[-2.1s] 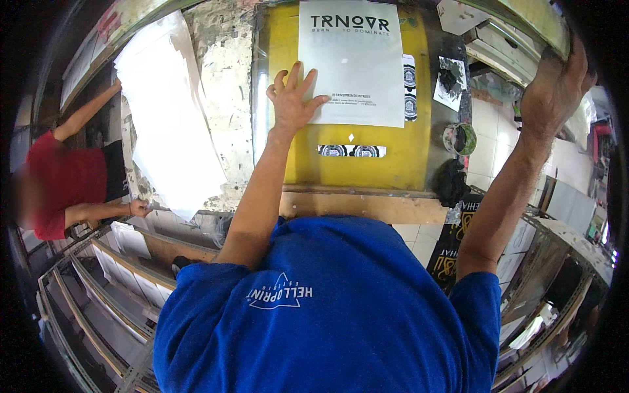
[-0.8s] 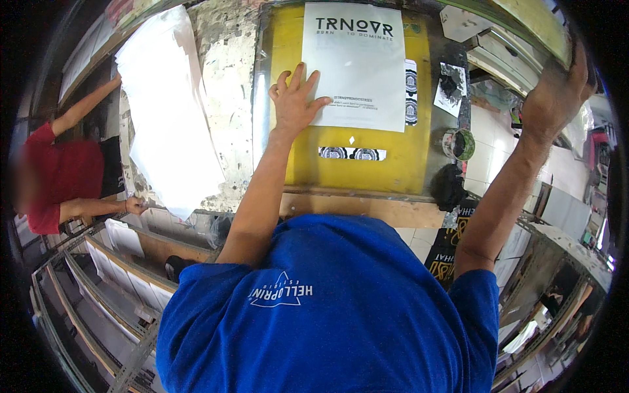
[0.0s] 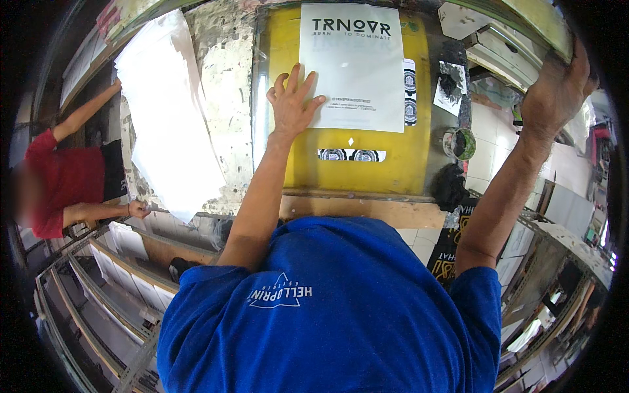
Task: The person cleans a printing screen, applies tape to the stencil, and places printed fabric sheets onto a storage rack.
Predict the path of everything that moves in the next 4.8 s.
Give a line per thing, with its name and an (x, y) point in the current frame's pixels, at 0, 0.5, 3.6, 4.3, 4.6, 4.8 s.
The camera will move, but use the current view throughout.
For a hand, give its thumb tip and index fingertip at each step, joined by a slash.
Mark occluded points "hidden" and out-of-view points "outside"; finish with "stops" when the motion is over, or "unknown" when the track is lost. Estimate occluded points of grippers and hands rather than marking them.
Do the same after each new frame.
wooden printing screen frame: (521, 16) (515, 13) (512, 8) outside outside outside
left hand: (324, 99)/(314, 77) (325, 99)/(315, 77) (325, 99)/(314, 76) (319, 94)/(307, 72) (316, 93)/(304, 71) (311, 89)/(299, 69)

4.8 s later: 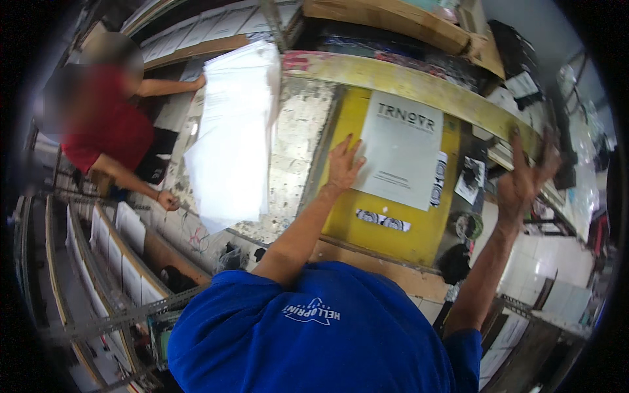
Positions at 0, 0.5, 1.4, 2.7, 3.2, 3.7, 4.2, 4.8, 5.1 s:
wooden printing screen frame: (413, 85) (428, 89) (431, 76) (417, 81) stops
black-and-white sticker tape strip: (438, 179) (438, 179) (438, 179) (437, 182) (465, 183) (453, 177) (445, 176) (444, 173) (450, 169)
left hand: (365, 160)/(360, 141) (371, 149)/(368, 136) (427, 176)/(429, 163) stops
right hand: (517, 169)/(517, 126) (517, 156)/(509, 128) (512, 135)/(516, 118) (444, 158)/(444, 151) (484, 177)/(488, 164) (456, 171)/(471, 151) (453, 166)/(454, 153) (451, 161)/(455, 157) (455, 160)/(457, 154)

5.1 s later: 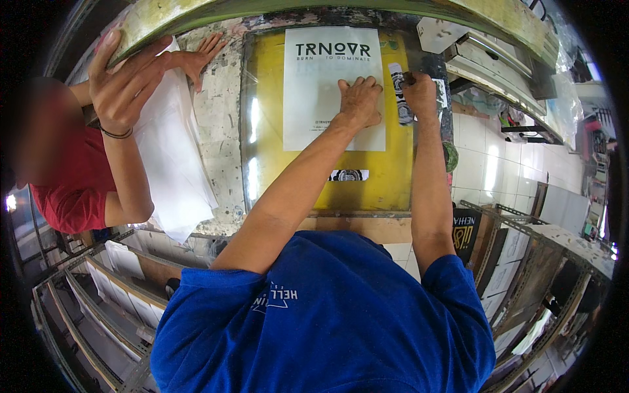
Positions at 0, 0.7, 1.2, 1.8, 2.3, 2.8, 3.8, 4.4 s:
black-and-white sticker tape strip: (401, 94) (395, 101) stops
left hand: (375, 112)/(377, 95) (374, 113)/(377, 95) (375, 116)/(377, 93) (376, 116)/(378, 94) (376, 116)/(378, 93) (377, 116)/(378, 93) (375, 116)/(379, 93) (372, 100)/(371, 84)
right hand: (405, 82)/(406, 75) (405, 94)/(412, 82) (396, 94)/(403, 83) (394, 97)/(404, 80) (396, 97)/(405, 81) (394, 94)/(404, 80) (390, 117)/(410, 111) (395, 128)/(411, 127)

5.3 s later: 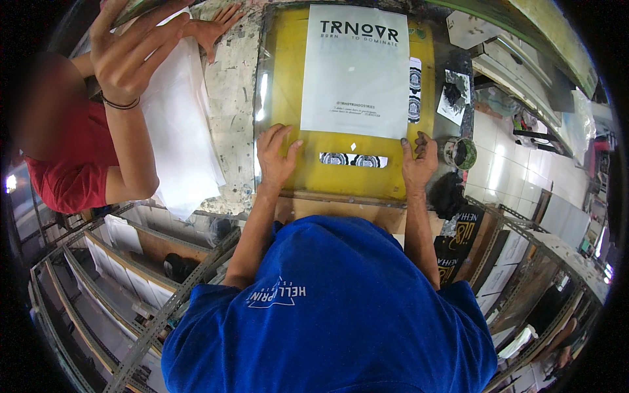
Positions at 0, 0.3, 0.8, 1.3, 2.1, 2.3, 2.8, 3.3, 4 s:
left hand: (299, 141)/(292, 129) (300, 141)/(293, 127) (304, 144)/(302, 126) stops

